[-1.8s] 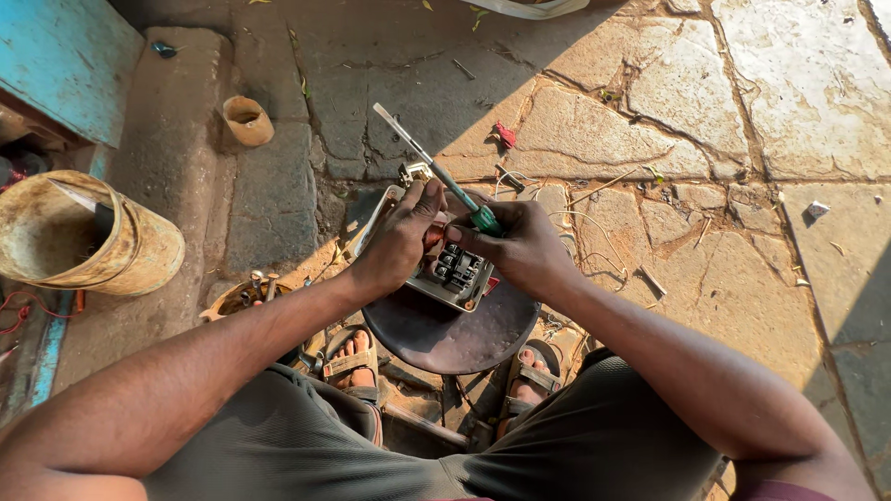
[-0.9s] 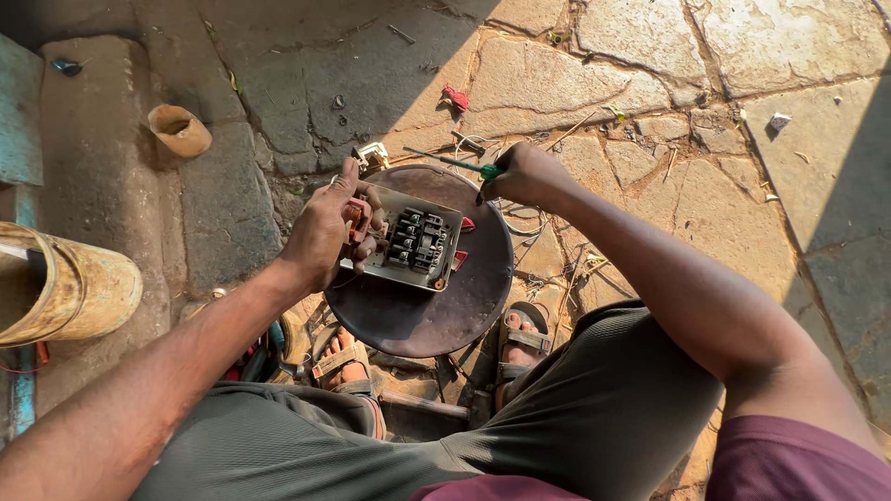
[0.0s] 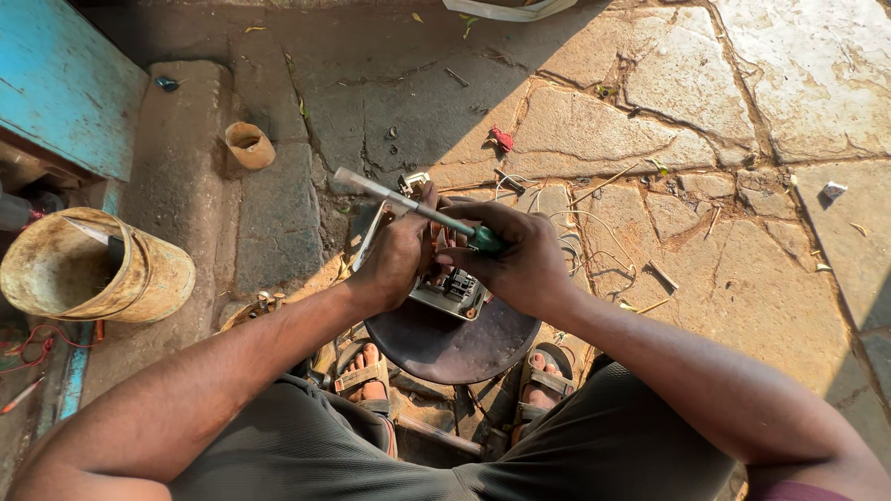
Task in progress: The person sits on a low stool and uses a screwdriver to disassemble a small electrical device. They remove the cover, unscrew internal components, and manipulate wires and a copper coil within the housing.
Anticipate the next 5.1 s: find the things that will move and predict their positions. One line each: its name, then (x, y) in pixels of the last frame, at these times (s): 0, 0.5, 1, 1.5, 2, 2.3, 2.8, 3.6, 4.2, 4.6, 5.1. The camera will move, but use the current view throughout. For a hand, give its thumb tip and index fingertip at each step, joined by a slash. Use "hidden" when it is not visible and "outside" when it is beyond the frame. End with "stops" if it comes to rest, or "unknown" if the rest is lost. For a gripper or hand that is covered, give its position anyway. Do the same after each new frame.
green-handled screwdriver: (425, 210) (454, 180) (456, 177) (463, 177) (608, 91) (620, 76) (462, 196) (460, 219) (463, 231) (502, 189) (537, 133)
copper coil on red bobbin: (437, 237) (442, 228) (450, 219) (456, 219) (454, 230) (454, 236) (459, 233) (457, 234) (466, 246) (477, 247) (481, 213)
left hand: (425, 191)/(454, 222) (436, 193)/(441, 209) (447, 196)/(458, 216) (463, 221)/(474, 221) (462, 255)/(463, 232) (466, 263)/(473, 224) (475, 247)/(473, 210) (455, 251)/(470, 196) (469, 263)/(487, 227) (476, 257)/(500, 230) (473, 227)/(490, 207)
right hand: (442, 261)/(451, 214) (471, 248)/(480, 245) (474, 242)/(482, 226) (484, 232)/(489, 221) (559, 141)/(560, 140) (587, 134)/(593, 123) (482, 249)/(485, 230) (483, 252)/(485, 219) (493, 257)/(487, 227) (492, 246)/(487, 236) (515, 206)/(501, 207)

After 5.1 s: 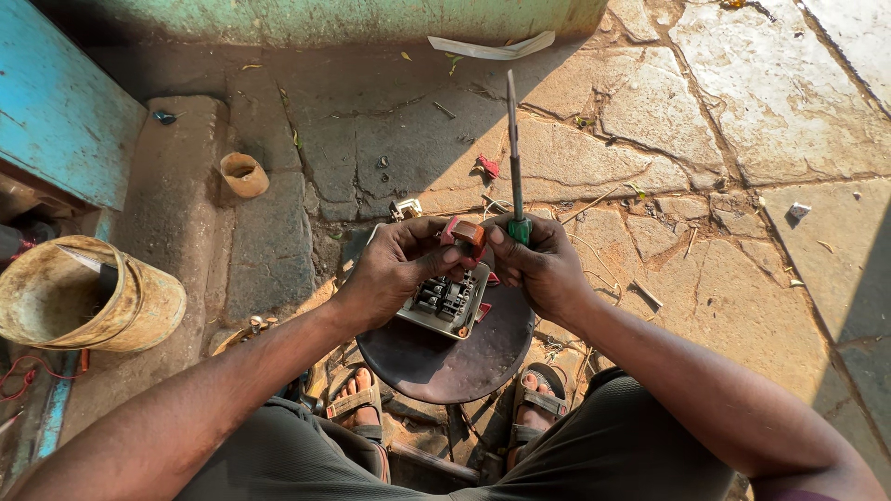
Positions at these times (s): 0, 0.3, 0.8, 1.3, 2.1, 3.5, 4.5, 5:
green-handled screwdriver: (515, 164) (481, 186) (489, 176) (480, 178) (470, 187) (474, 171) (482, 182) (492, 181)
copper coil on red bobbin: (465, 238) (468, 238) (468, 245) (464, 250) (458, 251) (465, 274) (462, 260) (462, 261)
left hand: (457, 251)/(473, 232) (460, 254)/(472, 235) (463, 258)/(477, 243) (459, 260)/(469, 257) (450, 269)/(464, 254) (450, 262)/(464, 284) (458, 271)/(480, 267) (469, 288)/(467, 268)
right hand: (497, 231)/(484, 232) (484, 257)/(484, 237) (490, 251)/(481, 243) (489, 257)/(481, 251) (482, 270)/(474, 253) (478, 246)/(468, 230) (490, 254)/(462, 235) (489, 258)/(476, 248)

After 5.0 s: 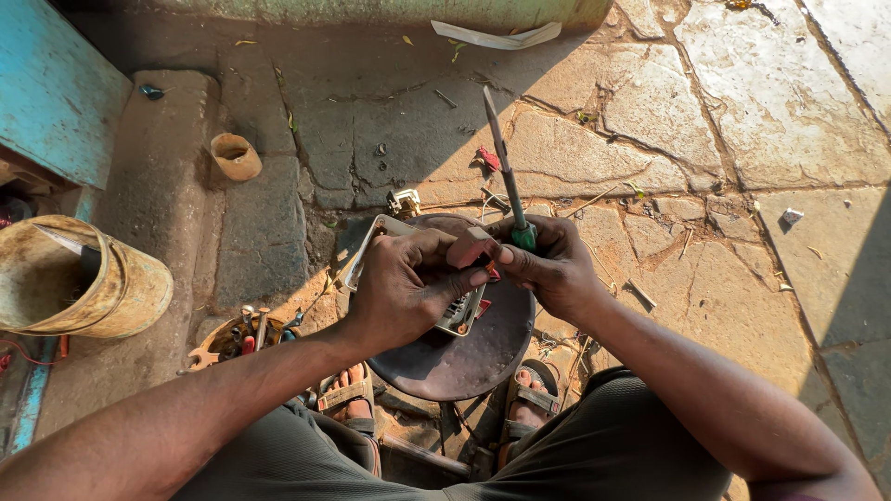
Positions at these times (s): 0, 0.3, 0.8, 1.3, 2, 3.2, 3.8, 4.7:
green-handled screwdriver: (507, 171) (495, 167) (419, 191) (418, 192) (426, 180) (469, 159) (477, 309) (439, 312)
copper coil on red bobbin: (473, 253) (469, 244) (440, 252) (436, 252) (443, 252) (463, 263) (403, 345) (420, 336)
left hand: (482, 281)/(479, 260) (481, 271)/(473, 256) (444, 272)/(445, 250) (437, 270)/(447, 273) (449, 264)/(455, 282) (463, 258)/(463, 281) (398, 359)/(406, 349) (431, 337)/(435, 332)
right hand: (501, 251)/(487, 241) (499, 240)/(491, 252) (444, 271)/(452, 233) (446, 249)/(450, 219) (445, 239)/(465, 228) (466, 235)/(488, 231) (500, 321)/(507, 297) (430, 324)/(445, 302)

